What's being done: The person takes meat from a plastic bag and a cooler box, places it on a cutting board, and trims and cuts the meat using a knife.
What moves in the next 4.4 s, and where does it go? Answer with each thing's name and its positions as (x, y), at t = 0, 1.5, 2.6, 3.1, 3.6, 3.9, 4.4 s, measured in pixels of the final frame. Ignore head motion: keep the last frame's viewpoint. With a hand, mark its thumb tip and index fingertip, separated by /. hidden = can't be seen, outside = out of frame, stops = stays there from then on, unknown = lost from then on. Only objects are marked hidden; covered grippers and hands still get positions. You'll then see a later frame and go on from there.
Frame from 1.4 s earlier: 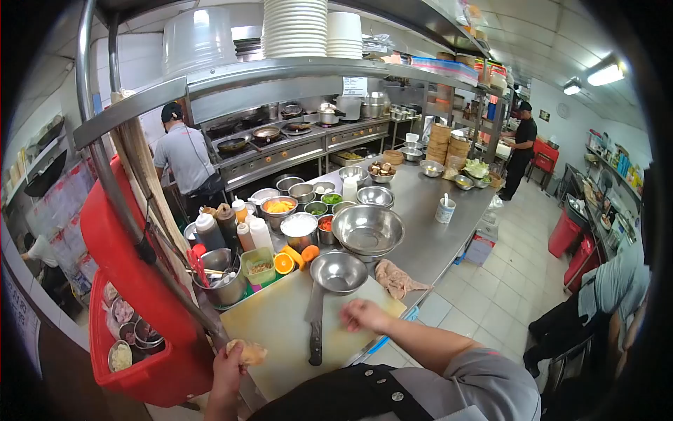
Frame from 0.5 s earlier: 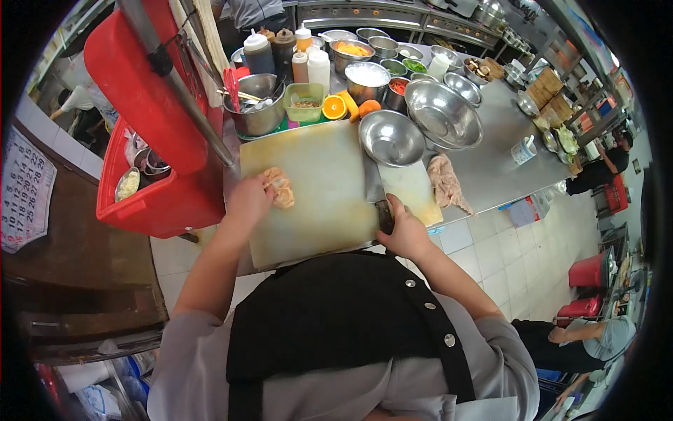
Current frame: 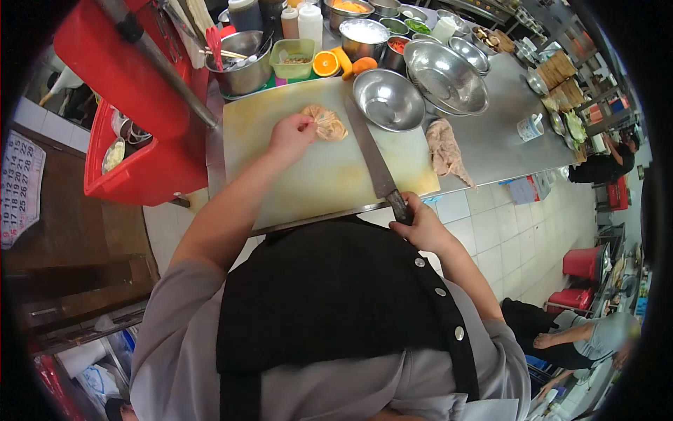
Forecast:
raw chicken meat: (326, 123) (316, 134) (309, 143) (308, 134) stops
long black-handled knife: (376, 163) (310, 149) (364, 202) (401, 190) (380, 152) stops
large steel colander: (446, 77) (446, 77) (446, 77) (446, 77) (446, 77) (449, 78) (480, 74)
small clear plastic bag: (324, 123) (314, 136) (307, 144) (308, 134) stops
left hand: (313, 124)/(310, 122) (287, 156)/(284, 155) (289, 168)/(283, 164) (278, 173)/(274, 167) (270, 147)/(269, 145) (343, 111)/(341, 111) (440, 64)/(434, 58)
right hand: (394, 224)/(399, 197) (342, 193)/(336, 162) (417, 245)/(398, 215) (448, 241)/(439, 210) (433, 152)/(440, 133) (459, 114)/(463, 110) (491, 111)/(493, 110)

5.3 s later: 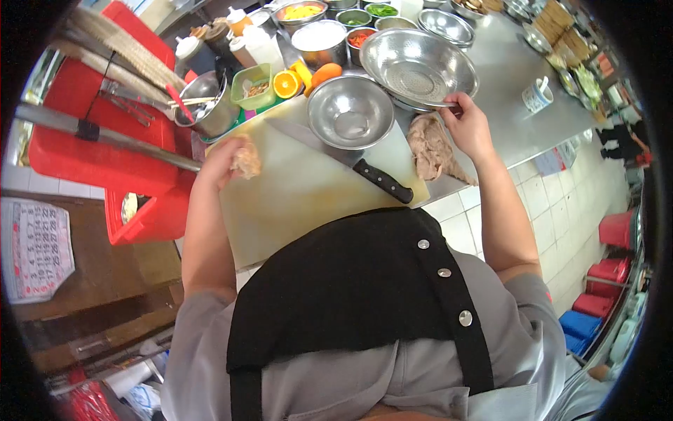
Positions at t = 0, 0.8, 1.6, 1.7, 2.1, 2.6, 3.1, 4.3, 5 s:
raw chicken meat: (246, 159) (346, 102) (346, 119) (346, 119) (353, 122) (359, 126) (362, 125) (371, 126) (362, 127)
long black-handled knife: (350, 160) (350, 160) (350, 160) (350, 160) (350, 160) (376, 172) (410, 194) (429, 204) (422, 206)
large steel colander: (417, 67) (429, 61) (456, 31) (455, 39) (419, 66) stops
small clear plastic bag: (245, 157) (347, 94) (402, 54) (422, 75) hidden hidden hidden hidden hidden
left hand: (243, 139)/(248, 141) (355, 74)/(347, 81) (373, 19)/(369, 26) (374, 45)/(356, 45) (338, 123)/(338, 104) (341, 134)/(343, 113) (347, 128)/(345, 115) (362, 128)/(360, 118) (358, 121)/(355, 113)
right hand: (440, 109)/(446, 103) (452, 97)/(456, 100) (484, 83)/(484, 83) (478, 86)/(481, 84) (438, 122)/(444, 109) (402, 201)/(394, 174) (464, 246)/(456, 224) (484, 246)/(476, 227) (472, 262)/(467, 240)

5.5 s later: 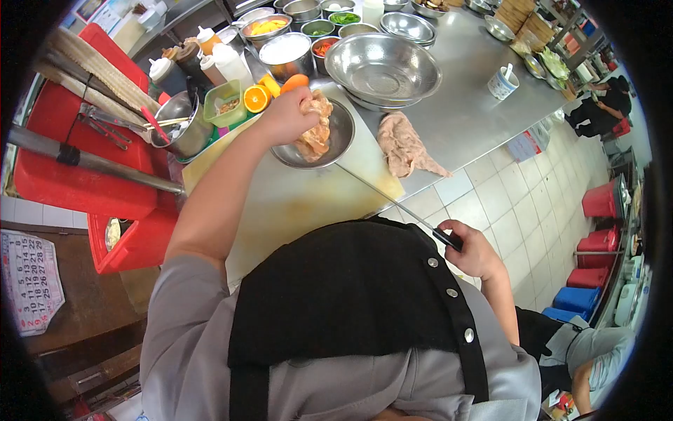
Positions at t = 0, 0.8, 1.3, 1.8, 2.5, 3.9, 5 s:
raw chicken meat: (314, 126) (321, 133) (328, 128) (320, 116) (315, 131) (322, 109) (333, 124)
long black-handled knife: (400, 205) (394, 204) (395, 202) (395, 202) (394, 203) (394, 202) (438, 194)
left hand: (316, 117)/(311, 106) (328, 124)/(306, 130) (324, 133)/(319, 124) (315, 118)/(308, 111) (311, 131)/(314, 119) (314, 104)/(313, 109) (334, 121)/(321, 119)
right hand: (450, 251)/(443, 231) (445, 251)/(439, 231) (446, 250)/(440, 229) (446, 249)/(439, 228) (445, 249)/(439, 228) (444, 250)/(438, 230) (488, 262)/(482, 243)

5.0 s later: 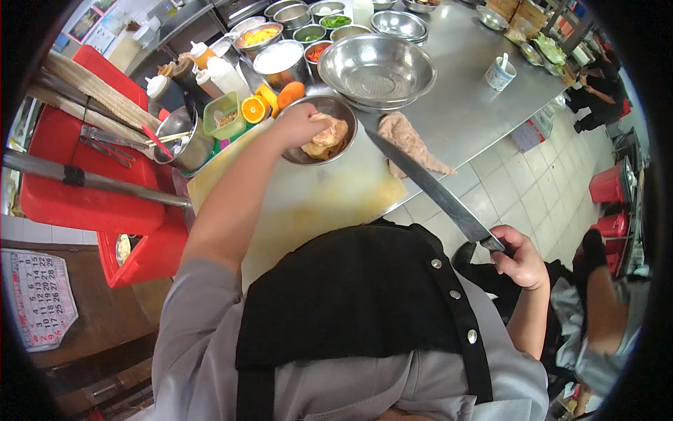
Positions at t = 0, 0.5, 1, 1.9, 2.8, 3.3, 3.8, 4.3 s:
raw chicken meat: (329, 131) (310, 123) (302, 132) (313, 128) (306, 125) (325, 127) (329, 129) (306, 121)
long black-handled knife: (440, 194) (374, 144) (351, 145) (361, 140) (355, 146) (338, 133) (325, 119) (342, 130)
left hand: (331, 127)/(318, 126) (291, 114)/(298, 110) (297, 125)/(299, 115) (306, 132)/(307, 119) (295, 121)/(300, 109) (317, 131)/(325, 120) (322, 134)/(329, 121) (289, 124)/(293, 108)
right hand: (494, 260)/(487, 240) (419, 213)/(420, 200) (411, 206)/(411, 185) (412, 200)/(414, 183) (407, 207)/(407, 192) (391, 188)/(397, 173) (380, 170)/(384, 155) (396, 188)/(398, 168)

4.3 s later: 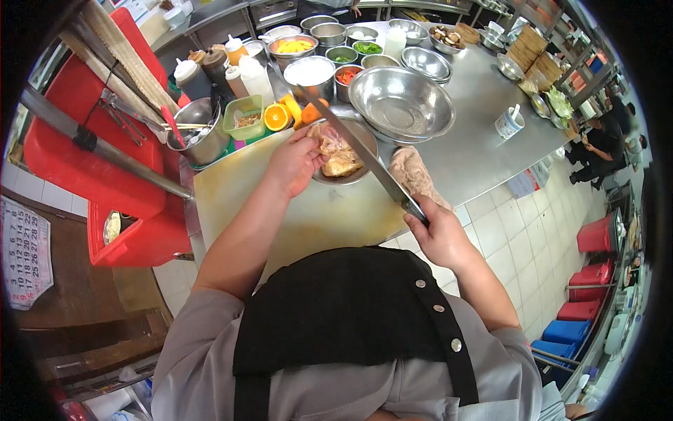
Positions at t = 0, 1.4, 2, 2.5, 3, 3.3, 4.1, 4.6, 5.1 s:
raw chicken meat: (332, 140) (325, 131) (332, 132) (348, 139) (358, 147) (355, 153) (327, 121) (348, 144) (349, 149)
long black-handled knife: (367, 156) (365, 149) (356, 149) (350, 142) (340, 133) (333, 143) (372, 136) (379, 144) (378, 151)
left hand: (317, 139)/(322, 125) (312, 127)/(321, 114) (317, 127)/(334, 112) (330, 138)/(349, 127) (344, 145)/(353, 134) (345, 155)/(352, 143) (321, 115)/(330, 107) (329, 148)/(329, 147) (347, 156)/(344, 142)
right hand: (409, 217)/(412, 199) (407, 215)/(407, 198) (405, 217)/(409, 200) (393, 207)/(399, 191) (380, 195)/(387, 181) (379, 202)/(389, 193) (405, 209)/(404, 195) (413, 216)/(412, 204) (412, 219)/(411, 209)

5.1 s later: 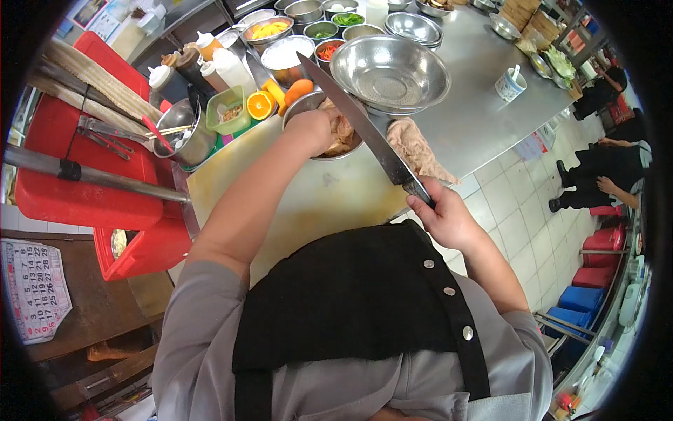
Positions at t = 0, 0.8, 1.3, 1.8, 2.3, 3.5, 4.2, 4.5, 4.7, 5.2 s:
raw chicken meat: (339, 128) (325, 127) (324, 110) (320, 109) (323, 111) (315, 107) (324, 111) (325, 113) (322, 121) (332, 124)
long black-handled knife: (367, 128) (376, 125) (373, 135) (371, 135) (365, 134) (367, 129) (349, 125) (347, 128) (354, 132) (382, 129)
left hand: (336, 136)/(332, 122) (323, 122)/(322, 119) (313, 100)/(316, 99) (313, 102)/(316, 96) (324, 105)/(328, 103) (304, 110)/(308, 101) (321, 115)/(328, 105) (315, 110)/(325, 104) (304, 107)/(311, 100) (316, 121)/(317, 100)
right hand: (411, 200)/(410, 188) (418, 199)/(416, 187) (414, 207)/(413, 197) (412, 204)/(415, 190) (411, 199)/(419, 183) (411, 201)/(412, 187) (405, 192)/(414, 179) (396, 185)/(407, 172) (405, 193)/(412, 182) (425, 196)/(426, 183)

